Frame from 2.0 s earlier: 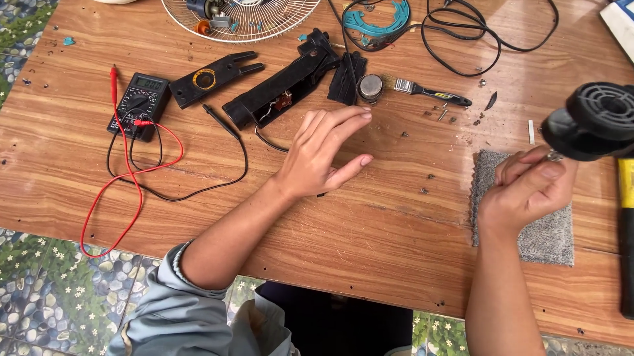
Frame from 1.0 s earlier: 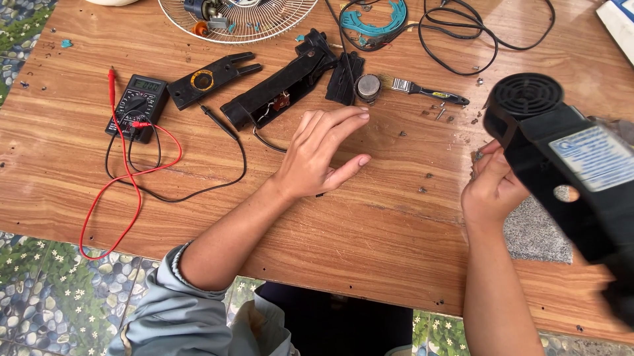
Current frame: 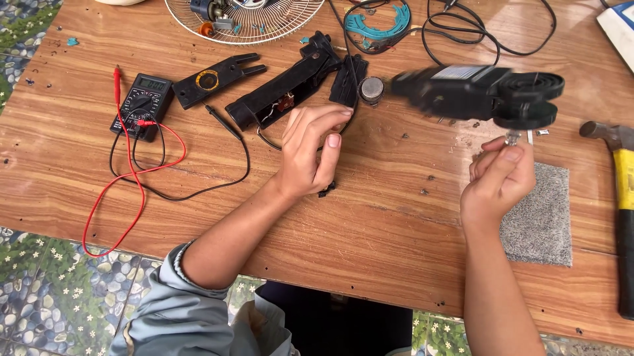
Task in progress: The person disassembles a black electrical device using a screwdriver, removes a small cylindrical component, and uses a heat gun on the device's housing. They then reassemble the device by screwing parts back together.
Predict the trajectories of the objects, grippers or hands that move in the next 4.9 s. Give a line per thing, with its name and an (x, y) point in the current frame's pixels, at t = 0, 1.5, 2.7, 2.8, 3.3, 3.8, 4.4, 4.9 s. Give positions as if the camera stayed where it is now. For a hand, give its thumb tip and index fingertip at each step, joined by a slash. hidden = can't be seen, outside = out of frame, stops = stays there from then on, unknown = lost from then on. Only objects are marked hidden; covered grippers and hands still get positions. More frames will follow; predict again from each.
black plastic fan neck housing: (471, 94) (594, 184) (598, 170) (562, 220) (586, 155) (589, 95) (515, 193) (570, 128)
clear-handled tester screwdriver: (512, 138) hidden (554, 167) (552, 167) (539, 164) (527, 160) hidden hidden
left hand: (340, 133)/(346, 117) (340, 132)/(347, 116) (342, 137)/(331, 160) stops
right hand: (514, 148)/(489, 150) (512, 170)/(503, 165) (552, 173)/(528, 173) (543, 166)/(529, 163) (534, 170)/(506, 170) (531, 168)/(507, 153) (498, 171)/(493, 155) (497, 168)/(479, 153)

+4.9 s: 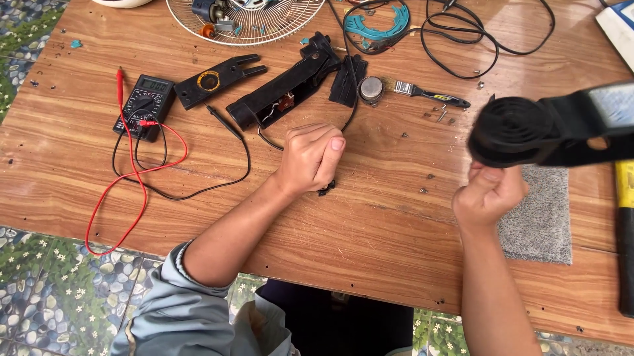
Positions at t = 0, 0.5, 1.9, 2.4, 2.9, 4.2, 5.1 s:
black plastic fan neck housing: (570, 127) (422, 153) (391, 133) (367, 156) (355, 144) (367, 150) (367, 150)
clear-handled tester screwdriver: hidden hidden (457, 142) (402, 169) (387, 159) (403, 164) (404, 165)
left hand: (341, 135)/(333, 157) (319, 155)/(344, 145) (370, 180)/(371, 129) (383, 184)/(377, 125) (370, 174)/(367, 116) (375, 179)/(372, 134) (372, 182)/(373, 128)
right hand: (497, 167)/(479, 152) (499, 166)/(471, 172) (459, 153)/(480, 146) (414, 183)/(428, 173) (406, 178)/(426, 175) (409, 177)/(431, 172) (409, 181)/(433, 176)

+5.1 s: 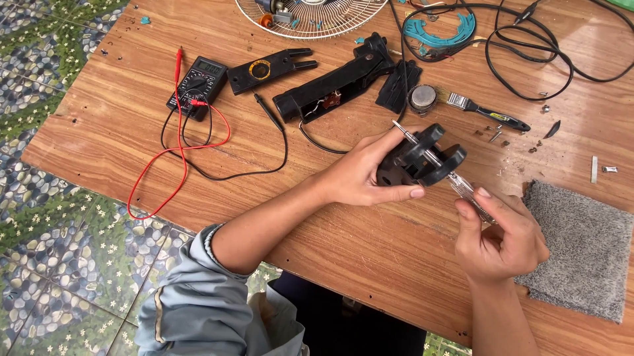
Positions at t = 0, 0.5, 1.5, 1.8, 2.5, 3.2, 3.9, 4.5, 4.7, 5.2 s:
black plastic fan neck housing: (418, 160) (418, 162) (429, 174) (431, 175) (427, 173) (411, 158) (428, 170) stops
clear-handled tester screwdriver: (456, 180) (451, 181) (464, 193) (469, 196) (464, 193) (458, 183) (464, 190) (467, 196) stops
left hand: (420, 194)/(429, 137) (418, 195)/(424, 136) (428, 203)/(437, 140) (432, 204)/(439, 142) (430, 202)/(438, 139) (425, 188)/(428, 128) (429, 200)/(433, 140) (429, 204)/(436, 142) (429, 203)/(435, 142) (434, 211)/(434, 125)
right hand: (459, 198)/(489, 196) (456, 198)/(484, 196) (464, 201)/(490, 198) (477, 212)/(500, 205) (474, 211)/(503, 207) (480, 209)/(501, 202) (471, 210)/(500, 204) (469, 212)/(502, 207) (471, 210)/(495, 205) (472, 206)/(502, 204)

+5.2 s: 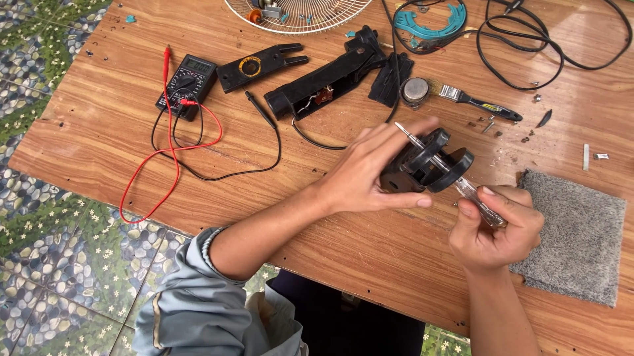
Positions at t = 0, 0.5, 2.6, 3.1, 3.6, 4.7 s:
left hand: (427, 204)/(427, 118) outside (77, 321)/(133, 311) (103, 275)/(114, 284) outside outside

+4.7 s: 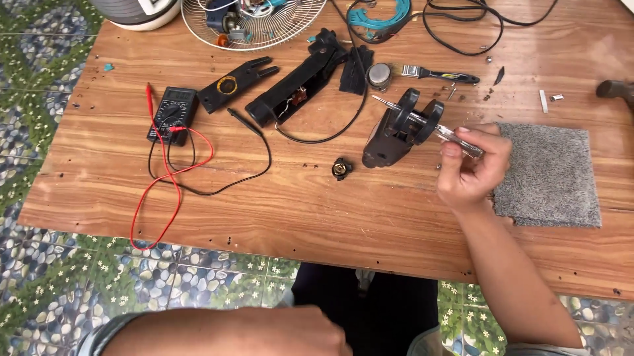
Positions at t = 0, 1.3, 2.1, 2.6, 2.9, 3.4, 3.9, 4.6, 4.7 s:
black plastic fan neck housing: (400, 131) (389, 114) (395, 118) (394, 116) (396, 114) (398, 116) (395, 115) stops
clear-handled tester screwdriver: (441, 132) (431, 117) (431, 121) (431, 120) (432, 114) (435, 114) (430, 115) (426, 107) (428, 108)
left hand: outside (392, 151)/(388, 102) (391, 152)/(392, 96) (388, 155)/(389, 97) (392, 152)/(386, 94) (393, 154)/(388, 97) (391, 151)/(384, 95) stops
right hand: (450, 136)/(464, 134) (449, 124)/(464, 113) (454, 131)/(469, 122) (454, 128)/(469, 122) (457, 121)/(471, 114) (465, 120)/(484, 112) (461, 126)/(466, 116) (457, 118)/(463, 107) (462, 115)/(466, 106)

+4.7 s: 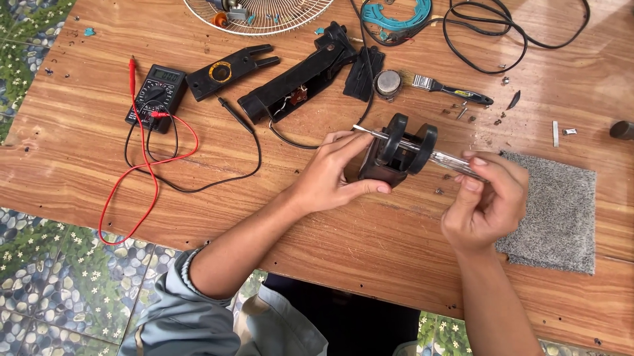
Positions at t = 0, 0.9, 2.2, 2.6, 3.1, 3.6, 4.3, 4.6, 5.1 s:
black plastic fan neck housing: (396, 151) (374, 146) (374, 150) (369, 149) (374, 149) (382, 156) (378, 151) (373, 151) (370, 153)
clear-handled tester screwdriver: (435, 156) (435, 159) (406, 156) (407, 154) (412, 154) (418, 162) (425, 168) (421, 170) (409, 171)
left hand: (386, 195)/(385, 136) (370, 187)/(377, 147) (374, 187)/(378, 152) (374, 186)/(374, 162) (380, 187)/(379, 164) (385, 191)/(386, 151) (376, 195)/(382, 155) (368, 194)/(377, 156) (366, 195)/(373, 158)
right hand: (472, 170)/(477, 161) (474, 174)/(483, 173) (440, 181)/(442, 172) (442, 178)/(441, 167) (450, 176)/(445, 164) (436, 186)/(449, 165) (447, 191)/(471, 179) (448, 195)/(479, 190) (436, 208)/(458, 193)

